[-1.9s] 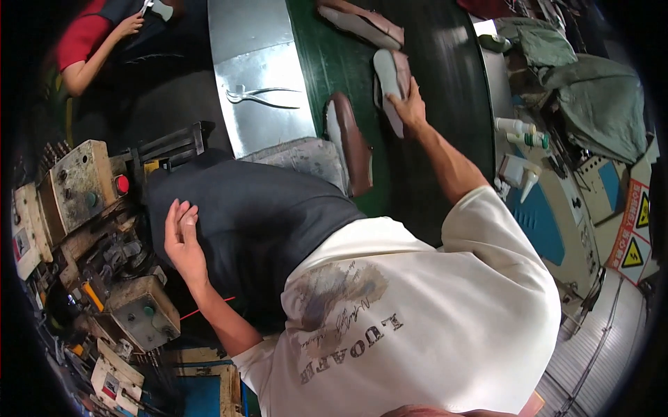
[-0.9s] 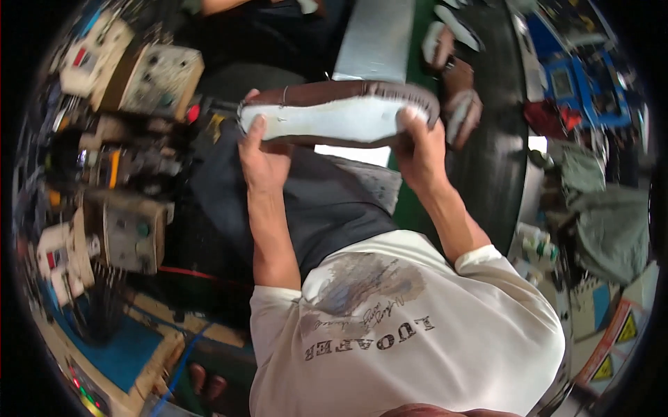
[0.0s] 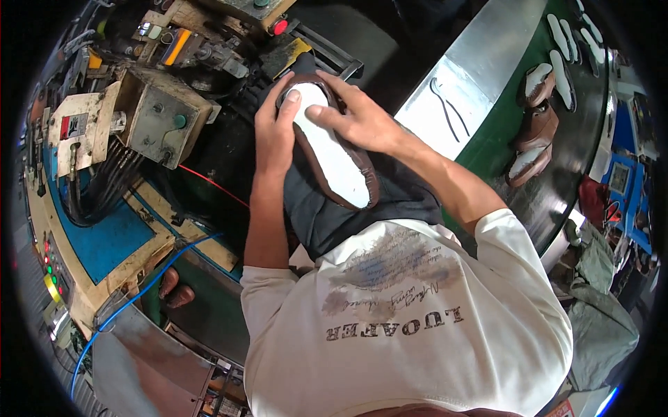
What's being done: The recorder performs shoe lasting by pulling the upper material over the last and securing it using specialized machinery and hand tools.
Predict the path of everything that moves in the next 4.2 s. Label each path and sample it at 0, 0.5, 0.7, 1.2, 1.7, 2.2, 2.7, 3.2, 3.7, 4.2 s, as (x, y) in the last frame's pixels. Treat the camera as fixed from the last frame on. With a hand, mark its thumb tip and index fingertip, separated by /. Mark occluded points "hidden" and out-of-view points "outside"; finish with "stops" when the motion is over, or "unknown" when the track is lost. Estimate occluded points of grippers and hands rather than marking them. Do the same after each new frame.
brown leather shoe with white insole: (329, 144) (335, 144) (335, 145) (283, 151) (284, 148) (274, 149) (150, 55) (135, 34) (132, 36) (108, 27)
left hand: (296, 95)/(296, 77) (291, 101)/(298, 82) (315, 111)/(295, 89) (241, 139)/(238, 131) (236, 136)/(238, 125) (225, 137)/(230, 124) (194, 98)/(181, 91) (273, 111)/(253, 100) stops
right hand: (316, 108)/(321, 76) (353, 92)/(330, 85) (328, 105)/(326, 80) (336, 182)/(297, 179) (331, 182)/(296, 181) (327, 183)/(292, 184) (236, 95)/(173, 88) (175, 61)/(140, 54) (169, 65)/(137, 55) (121, 44)/(105, 38)

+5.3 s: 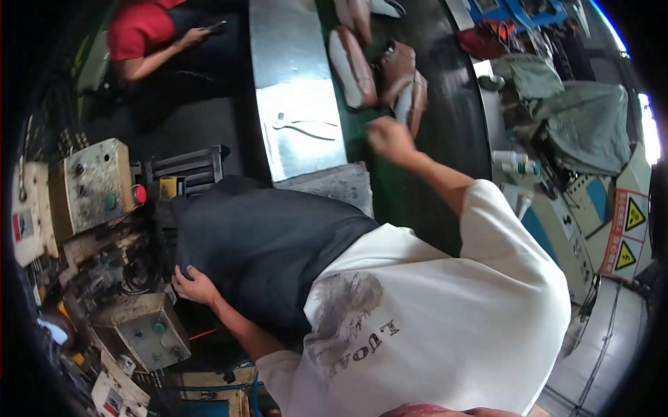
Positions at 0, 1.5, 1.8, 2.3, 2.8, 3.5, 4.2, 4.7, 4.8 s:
brown leather shoe with white insole: (411, 104) (235, 260) (251, 258) (254, 248) (251, 245) (246, 247) (244, 270) (251, 284) (253, 285)
left hand: (187, 267)/(175, 266) (257, 255)/(220, 242) (271, 258)/(238, 245) (272, 252)/(240, 237) (271, 251)/(240, 236) (253, 254)/(227, 239) (200, 247)/(189, 231) (209, 271)/(190, 248) (210, 268)/(191, 245)
right hand: (372, 132)/(369, 125) (236, 219)/(236, 210) (256, 220)/(261, 220) (268, 215)/(264, 216) (284, 227)/(267, 211) (270, 231)/(267, 213) (221, 262)/(196, 227) (236, 266)/(190, 228) (237, 273)/(186, 237)

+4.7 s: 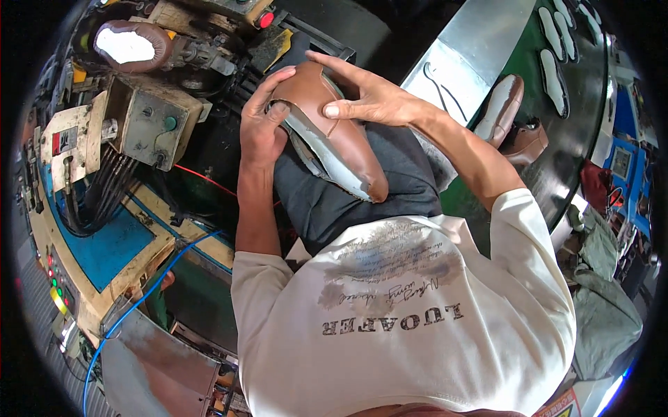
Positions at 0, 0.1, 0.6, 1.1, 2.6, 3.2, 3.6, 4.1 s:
brown leather shoe with white insole: (332, 133) (334, 135) (348, 134) (350, 131) (312, 111) stops
metal lasting pliers: (441, 89) (441, 89) (441, 89) (441, 89) (344, 117) (345, 127) (332, 117) (343, 109)
left hand: (288, 101)/(291, 72) (292, 99)/(295, 71) (311, 80)/(311, 65) (312, 94)/(308, 78) (336, 142)/(291, 119) (315, 134)/(298, 117) (321, 136)/(291, 118) (314, 124)/(292, 114)
right hand: (323, 115)/(309, 58) (317, 121)/(300, 60) (316, 100)/(316, 63) (323, 90)/(319, 64) (368, 121)/(374, 112) (364, 130)/(380, 121) (351, 118)/(355, 101) (358, 114)/(365, 104)

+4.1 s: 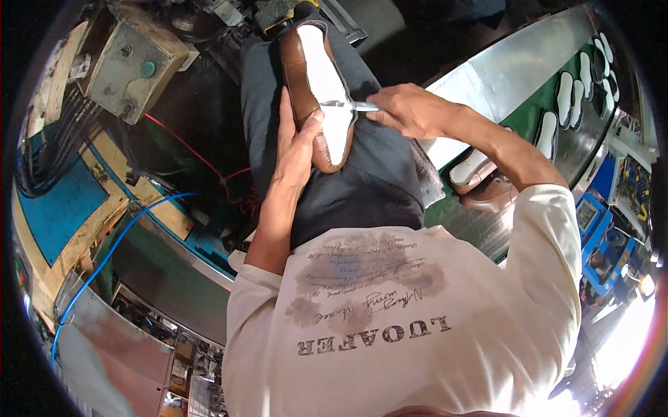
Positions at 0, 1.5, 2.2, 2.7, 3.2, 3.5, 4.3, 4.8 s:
brown leather shoe with white insole: (319, 96) (314, 96) (312, 99) (269, 125) (330, 107) (334, 104) (338, 102) (340, 103)
metal lasting pliers: (355, 106) (328, 72) (314, 113) (378, 92) (363, 133) (346, 136) (365, 121) (371, 117)
left hand: (319, 113)/(293, 92) (311, 91)/(288, 80) (333, 147)/(293, 102) (238, 100)/(218, 51) (317, 123)/(311, 92) (341, 164)/(305, 107) (327, 130)/(312, 99) (330, 108)/(318, 90)
right hand: (370, 117)/(378, 107) (340, 80)/(356, 74) (332, 134)/(346, 126) (384, 111)/(396, 126) (379, 148)/(379, 130) (364, 147)/(373, 134) (381, 132)/(384, 115) (379, 131)/(390, 127)

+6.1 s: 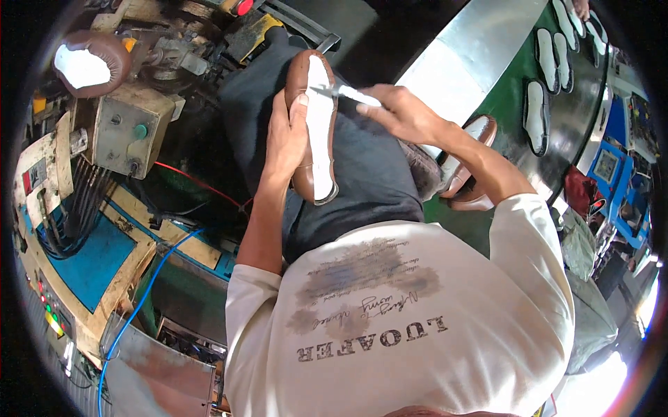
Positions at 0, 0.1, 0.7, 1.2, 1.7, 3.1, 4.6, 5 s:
brown leather shoe with white insole: (313, 125) (315, 127) (304, 134) (291, 159) (233, 193) hidden hidden hidden
brown leather shoe with white insole: (91, 65) (91, 65) (91, 65) (91, 65) hidden (166, 201) (161, 149) (167, 163)
metal lasting pliers: (351, 95) (347, 73) (316, 123) (420, 108) (426, 119) stops
left hand: (301, 96)/(299, 88) (307, 106)/(297, 93) (323, 153)/(291, 116) (300, 172)/(296, 112) (219, 158)/(218, 146) (148, 234)/(172, 178) (141, 163)/(172, 133) (157, 173)/(159, 142)
right hand: (356, 111)/(356, 103) (356, 100)/(353, 82) (346, 126)/(346, 110) (410, 125)/(419, 94) (318, 201)/(266, 194) (111, 65)/(78, 59) (69, 113)/(53, 85) (191, 165)/(201, 132)

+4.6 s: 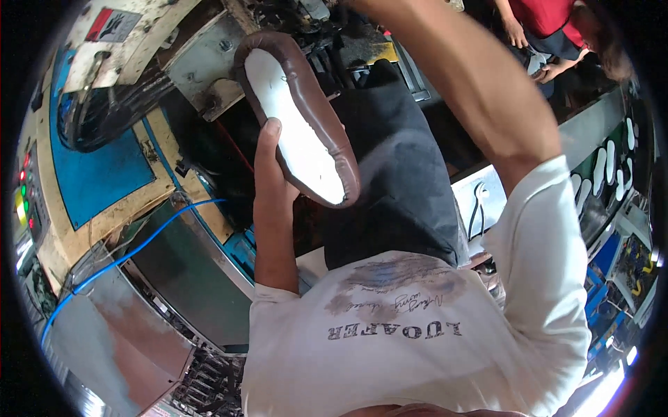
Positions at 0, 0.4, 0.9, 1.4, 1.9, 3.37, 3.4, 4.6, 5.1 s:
brown leather shoe with white insole: (297, 120) (321, 148) (237, 252) hidden hidden hidden hidden hidden hidden
brown leather shoe with white insole: (488, 246) (488, 246) (488, 246) (488, 246) (469, 259) (431, 213) (430, 212) (427, 202) (428, 179)
left hand: (267, 118)/(297, 106) (299, 146)/(297, 110) (241, 249)/(228, 232) (199, 182)/(196, 171) (372, 121)/(374, 106) (430, 150)/(429, 132) (429, 149)/(429, 131) (426, 153)/(413, 122) (399, 119)/(399, 108)
right hand: outside (347, 166)/(340, 130) (352, 203)/(340, 175) (521, 216)/(523, 208) (469, 256)/(476, 259) (441, 174)/(450, 141) (439, 173)/(449, 140) (437, 166)/(443, 144) (415, 229)/(409, 207)

